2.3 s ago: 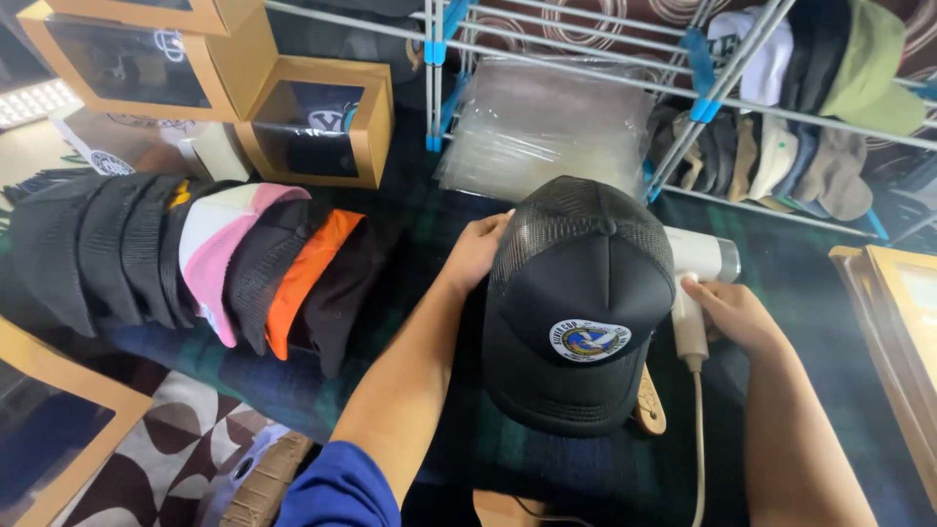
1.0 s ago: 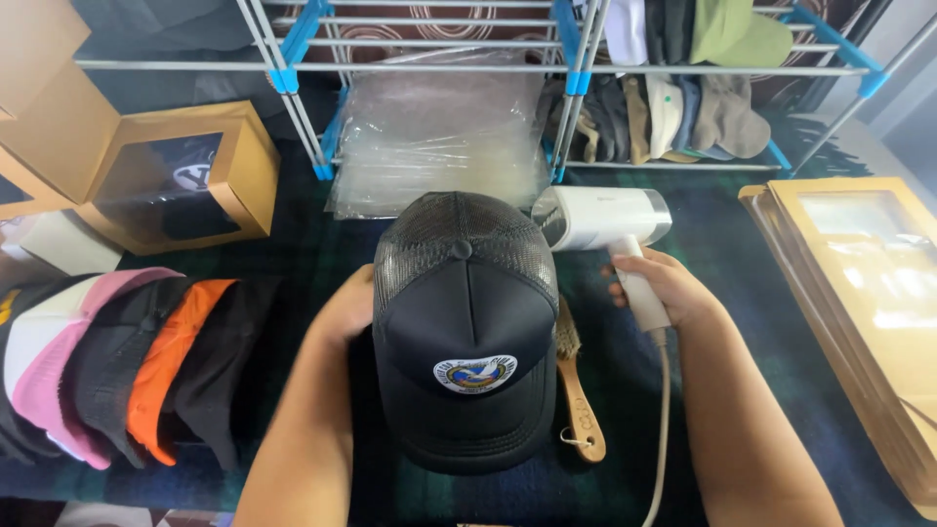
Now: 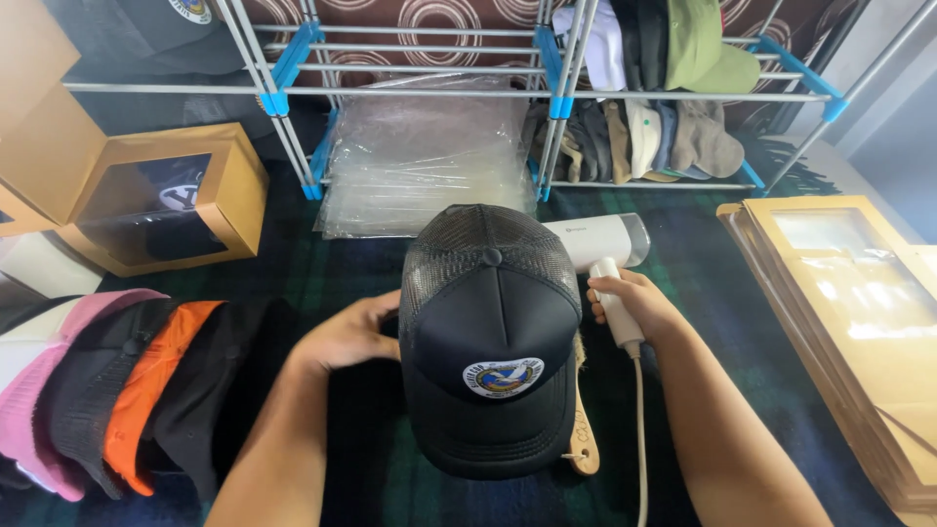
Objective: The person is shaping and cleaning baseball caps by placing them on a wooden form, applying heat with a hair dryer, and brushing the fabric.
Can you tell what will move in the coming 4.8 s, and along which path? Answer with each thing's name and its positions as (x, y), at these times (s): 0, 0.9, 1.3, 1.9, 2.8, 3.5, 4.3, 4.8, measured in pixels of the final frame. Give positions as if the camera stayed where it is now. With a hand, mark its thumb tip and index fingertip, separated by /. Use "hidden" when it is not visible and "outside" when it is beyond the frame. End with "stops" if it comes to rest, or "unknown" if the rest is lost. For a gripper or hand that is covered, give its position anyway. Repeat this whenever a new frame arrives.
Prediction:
black trucker cap with round eagle patch: (490, 334) (487, 334) (489, 333) (489, 333) (487, 331) (485, 337) (468, 335) (479, 336)
white handheld steamer (hair dryer style): (600, 255) (644, 233) (655, 246) (649, 239) (699, 266) (582, 228) (365, 193) (357, 166)
left hand: (424, 363)/(441, 289) (419, 305)/(416, 311) (424, 304)/(419, 311) (422, 300)/(417, 310) (424, 300)/(425, 304) (418, 293)/(432, 297) (403, 242)/(445, 230) (404, 244)/(447, 240)
right hand: (586, 281)/(588, 284) (633, 278)/(636, 285) (637, 287)/(640, 297) (639, 286)/(639, 292) (685, 315)/(691, 258) (620, 272)/(631, 247) (444, 188)/(422, 159) (439, 151)/(423, 139)

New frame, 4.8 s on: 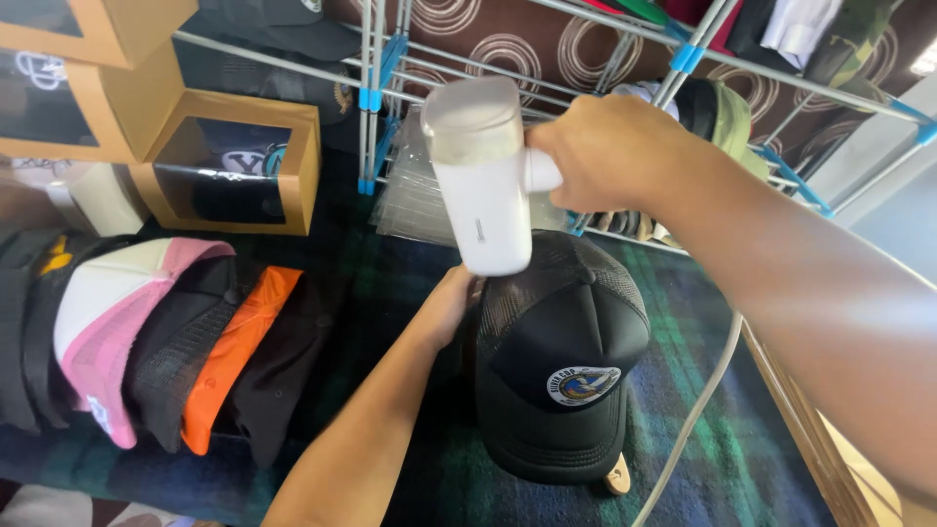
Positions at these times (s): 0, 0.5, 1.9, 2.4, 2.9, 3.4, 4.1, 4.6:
black trucker cap with round eagle patch: (559, 351) (557, 356) (561, 354) (558, 353) (540, 355) (537, 353) (552, 352) (551, 349)
white handheld steamer (hair dryer style): (483, 179) (553, 163) (678, 203) (714, 254) (685, 297) (696, 302) (716, 303) (695, 301)
right hand: (569, 183)/(546, 169) (616, 197)/(607, 169) (703, 251)/(710, 241) (692, 307)/(689, 298) (669, 347)/(671, 352) (663, 338)/(660, 327) (688, 344)/(678, 333) (686, 344)/(675, 346)

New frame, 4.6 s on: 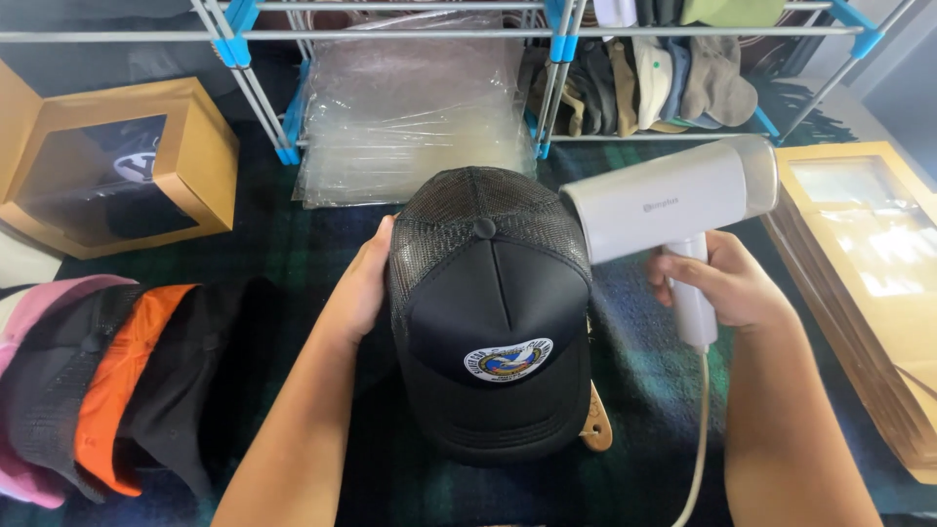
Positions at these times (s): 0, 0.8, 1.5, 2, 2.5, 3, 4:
black trucker cap with round eagle patch: (490, 307) (485, 309) (474, 307) (460, 290) (457, 277) (464, 263) (479, 256)
white handheld steamer (hair dryer style): (671, 209) (670, 220) (669, 221) (675, 227) (680, 229) (691, 224) (693, 213)
left hand: (390, 212)/(440, 216) (438, 377)/(452, 361) (397, 362)/(401, 354) (377, 336)/(404, 288) (354, 298)/(362, 217) (346, 273)/(359, 243) (354, 309)/(380, 235)
right hand: (663, 267)/(653, 269) (654, 268)/(633, 239) (661, 270)/(635, 239) (667, 275)/(638, 247) (672, 280)/(644, 241) (672, 275)/(667, 291) (672, 261)/(657, 266)

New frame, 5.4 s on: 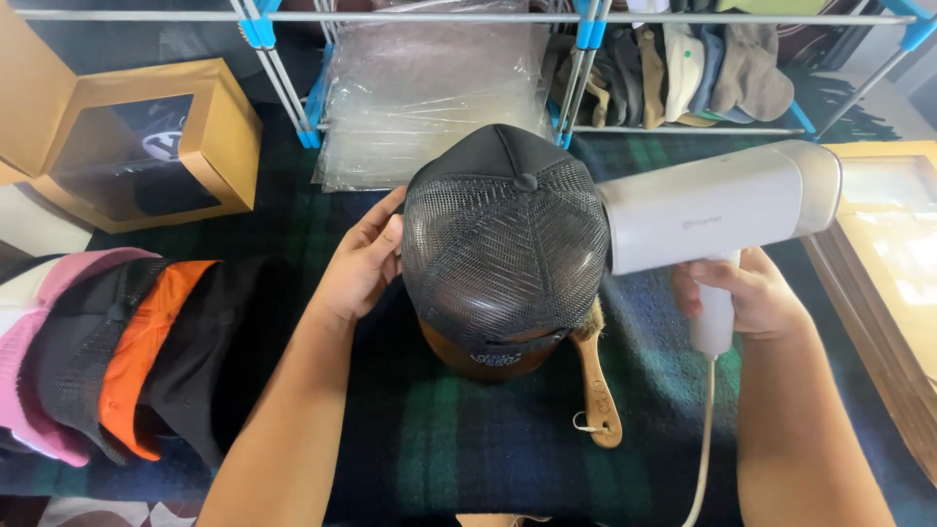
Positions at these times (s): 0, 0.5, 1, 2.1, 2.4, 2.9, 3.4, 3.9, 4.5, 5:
black trucker cap with round eagle patch: (504, 234) (505, 237) (499, 239) (498, 242) (491, 245) (488, 246) (488, 249) (485, 246) (479, 273) (513, 292)
left hand: (400, 220)/(414, 187) (413, 209)/(425, 185) (413, 204)/(423, 184) (381, 196)/(374, 171) (370, 226)/(376, 188) (368, 201)/(392, 191) (373, 237)/(399, 193) (370, 217)/(388, 209) (378, 251)/(345, 275) (442, 380)/(428, 418)
right hand: (691, 268)/(685, 285) (701, 271)/(685, 280) (705, 277)/(692, 286) (700, 270)/(667, 251) (695, 266)/(674, 265) (697, 267)/(682, 271) (702, 269)/(673, 247) (706, 274)/(673, 249) (704, 268)/(677, 243) (700, 270)/(669, 246)

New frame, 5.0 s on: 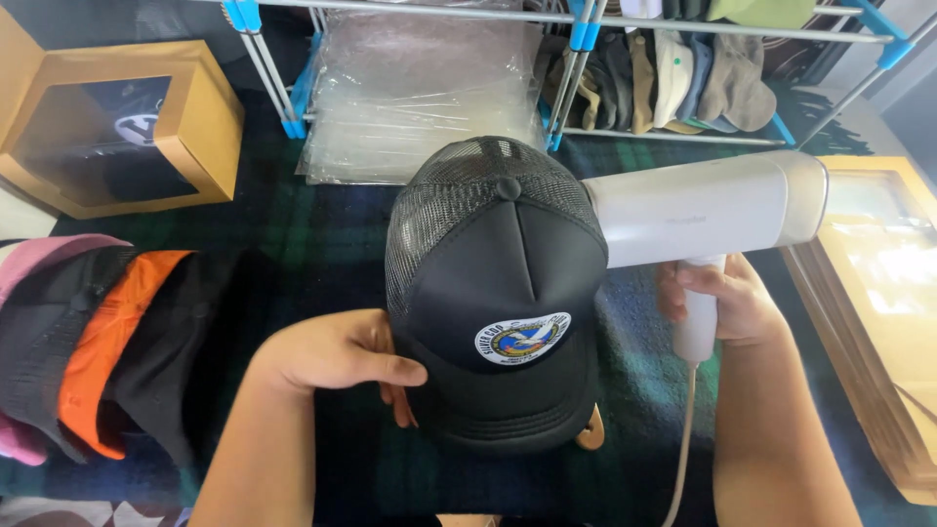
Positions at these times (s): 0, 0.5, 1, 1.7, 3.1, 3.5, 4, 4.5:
black trucker cap with round eagle patch: (498, 290) (513, 299) (521, 278) (497, 253) (489, 299) (489, 301) (493, 298) (496, 285)
white handheld steamer (hair dryer style): (703, 220) (691, 216) (684, 220) (687, 222) (668, 234) stops
wooden cleaning brush: (591, 429) (591, 429) (591, 429) (591, 429) (591, 429) (618, 366) (608, 246) (436, 485)
left hand: (424, 378)/(409, 418) (461, 384)/(442, 436) (565, 366)/(589, 415) (625, 281)/(671, 297) (372, 367)/(366, 358) (446, 339)/(388, 236) (384, 236)/(416, 194) (377, 235)/(413, 196)
right hand: (682, 271)/(652, 247) (687, 274)/(670, 273) (689, 283)/(679, 292) (681, 288)/(681, 302) (674, 249)/(667, 280) (548, 336)/(588, 322) (619, 246)/(610, 205) (526, 474)/(466, 452)

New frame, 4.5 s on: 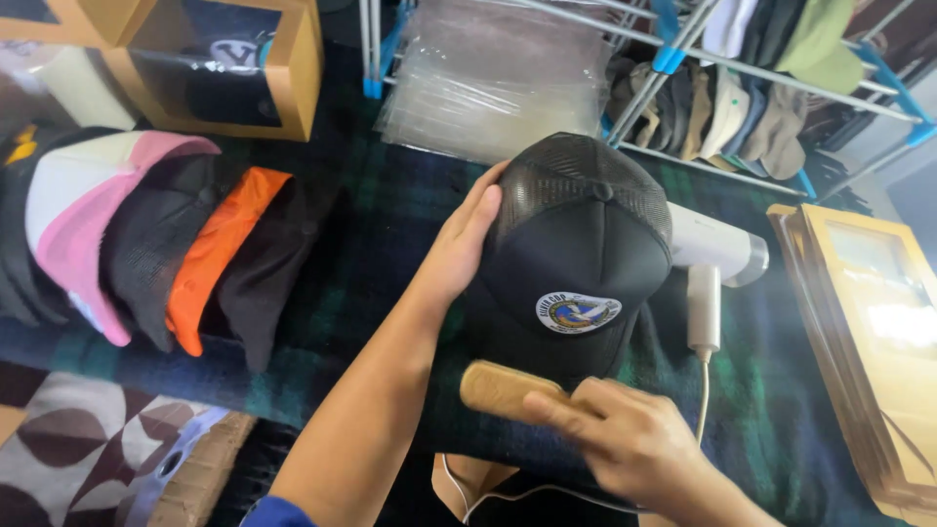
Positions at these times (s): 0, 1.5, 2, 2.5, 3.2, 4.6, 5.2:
black trucker cap with round eagle patch: (568, 259) (566, 275) (566, 280) (574, 257) (480, 267) (561, 275) (563, 272)
wooden cleaning brush: (539, 403) (659, 185) (618, 116) (618, 210) (617, 284) hidden hidden
left hand: (493, 188)/(515, 164) (490, 189)/(511, 169) (486, 194)/(507, 171) (491, 190)/(511, 166) (362, 211)/(397, 203) (508, 294)/(515, 152) (510, 282)/(516, 149)
right hand: (577, 426)/(531, 397) (701, 198)/(733, 235) (646, 137)/(620, 125) unknown

